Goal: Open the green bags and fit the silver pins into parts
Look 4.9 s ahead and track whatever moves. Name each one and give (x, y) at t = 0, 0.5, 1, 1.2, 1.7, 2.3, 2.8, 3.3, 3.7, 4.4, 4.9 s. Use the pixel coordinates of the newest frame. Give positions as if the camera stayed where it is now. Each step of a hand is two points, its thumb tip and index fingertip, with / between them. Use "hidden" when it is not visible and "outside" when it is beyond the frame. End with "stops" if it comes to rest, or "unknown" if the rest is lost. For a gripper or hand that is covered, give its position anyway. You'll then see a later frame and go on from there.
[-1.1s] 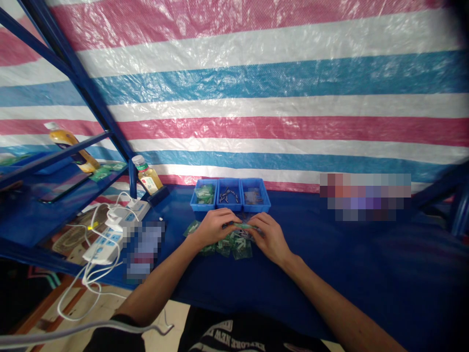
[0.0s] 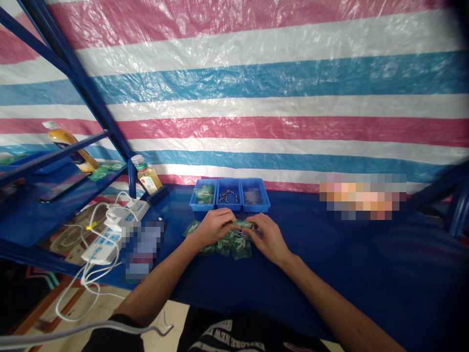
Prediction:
left hand: (239, 226)/(235, 228) (241, 229)/(241, 225) (239, 228)/(239, 228) (238, 227)/(239, 228) (241, 229)/(242, 224) (241, 229)/(235, 227) (240, 227)/(231, 230) (240, 227)/(238, 227) (240, 228)/(241, 226) (239, 224)/(241, 221) (233, 220)/(243, 221)
right hand: (244, 229)/(244, 226) (246, 228)/(244, 229) (246, 229)/(244, 230) (244, 229)/(243, 225) (247, 228)/(245, 231) (246, 227)/(251, 231) (245, 229)/(246, 228) (242, 231)/(247, 231) (247, 227)/(244, 227) (248, 226)/(251, 214) (256, 225)/(246, 221)

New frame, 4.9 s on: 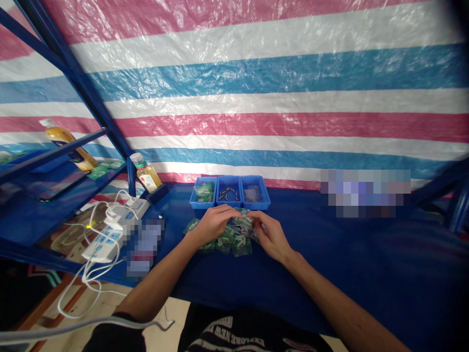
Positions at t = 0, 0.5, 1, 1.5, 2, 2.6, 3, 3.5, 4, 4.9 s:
small green plastic bag: (243, 218) (243, 222) (243, 224) (243, 224) (243, 217) (243, 219) (243, 221) (243, 222) (241, 223) (215, 188)
left hand: (233, 217)/(243, 219) (239, 223)/(241, 221) (241, 227)/(242, 226) (241, 226)/(240, 226) (239, 220)/(237, 217) (234, 218)/(245, 212) (234, 218)/(245, 214) (240, 226)/(243, 223) (241, 226)/(242, 223) (214, 195)/(213, 192)
right hand: (256, 223)/(246, 219) (247, 225)/(246, 227) (245, 229)/(245, 232) (246, 228)/(243, 228) (249, 223)/(249, 213) (257, 223)/(247, 214) (253, 223)/(246, 220) (247, 226)/(244, 226) (247, 227)/(243, 225) (245, 226)/(246, 216)

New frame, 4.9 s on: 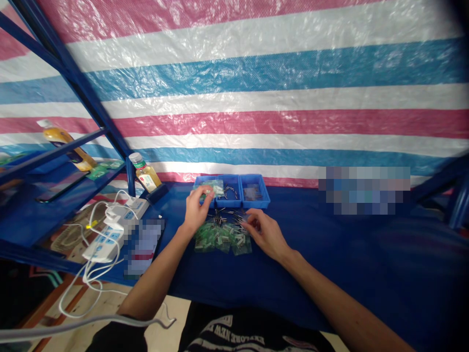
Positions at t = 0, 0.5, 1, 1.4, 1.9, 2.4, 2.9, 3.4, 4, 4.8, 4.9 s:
small green plastic bag: (214, 188) (206, 190) (205, 191) (205, 191) (205, 191) (205, 191) (205, 191) (205, 191) hidden hidden hidden
left hand: (213, 194)/(212, 191) (204, 191)/(206, 191) (214, 196)/(216, 188) (228, 214)/(229, 210) (225, 215)/(224, 214) (225, 217)/(224, 215) (215, 212)/(215, 209) (217, 212)/(217, 210) (216, 198)/(217, 192) (221, 202)/(222, 196) (223, 203)/(224, 199)
right hand: (244, 225)/(245, 215) (246, 224)/(244, 225) stops

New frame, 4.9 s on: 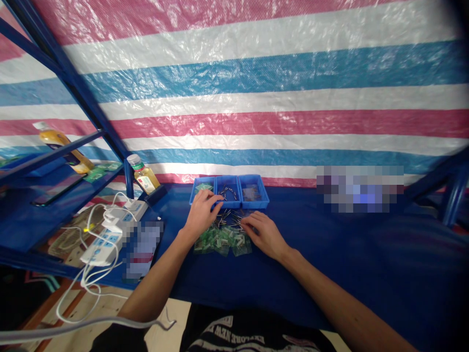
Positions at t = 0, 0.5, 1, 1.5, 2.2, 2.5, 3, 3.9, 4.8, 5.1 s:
silver pin: hidden hidden (225, 216) (240, 225) stops
left hand: (222, 204)/(224, 199) (225, 218)/(224, 213) (225, 217)/(223, 216) (238, 226)/(237, 227) (239, 223)/(242, 223) (238, 222)/(243, 223) (239, 224)/(241, 223) stops
right hand: (243, 225)/(241, 229) (243, 225)/(241, 229) (243, 225)/(241, 229) (242, 225)/(242, 227) (245, 223)/(241, 223) (246, 223)/(242, 219) (246, 224)/(242, 225) stops

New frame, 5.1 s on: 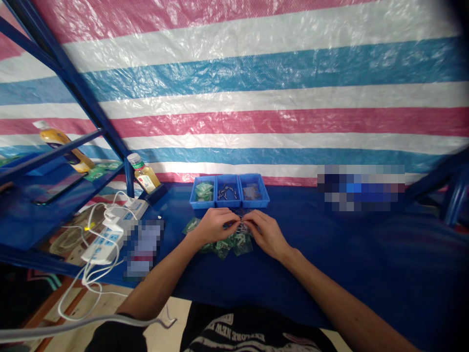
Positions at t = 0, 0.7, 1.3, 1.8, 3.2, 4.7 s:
left hand: (239, 224)/(240, 224) (240, 224)/(241, 225) (239, 223)/(240, 224) (238, 222)/(238, 223) (238, 220)/(239, 220) (229, 219)/(228, 218)

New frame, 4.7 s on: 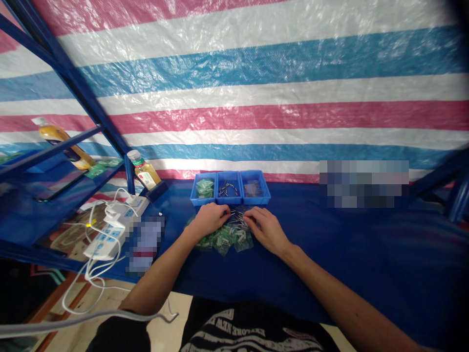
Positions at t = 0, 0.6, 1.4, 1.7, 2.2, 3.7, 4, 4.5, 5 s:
silver pin: (231, 212) (241, 218) stops
left hand: (229, 215)/(229, 215) (240, 219)/(238, 218) (240, 221)/(239, 220) stops

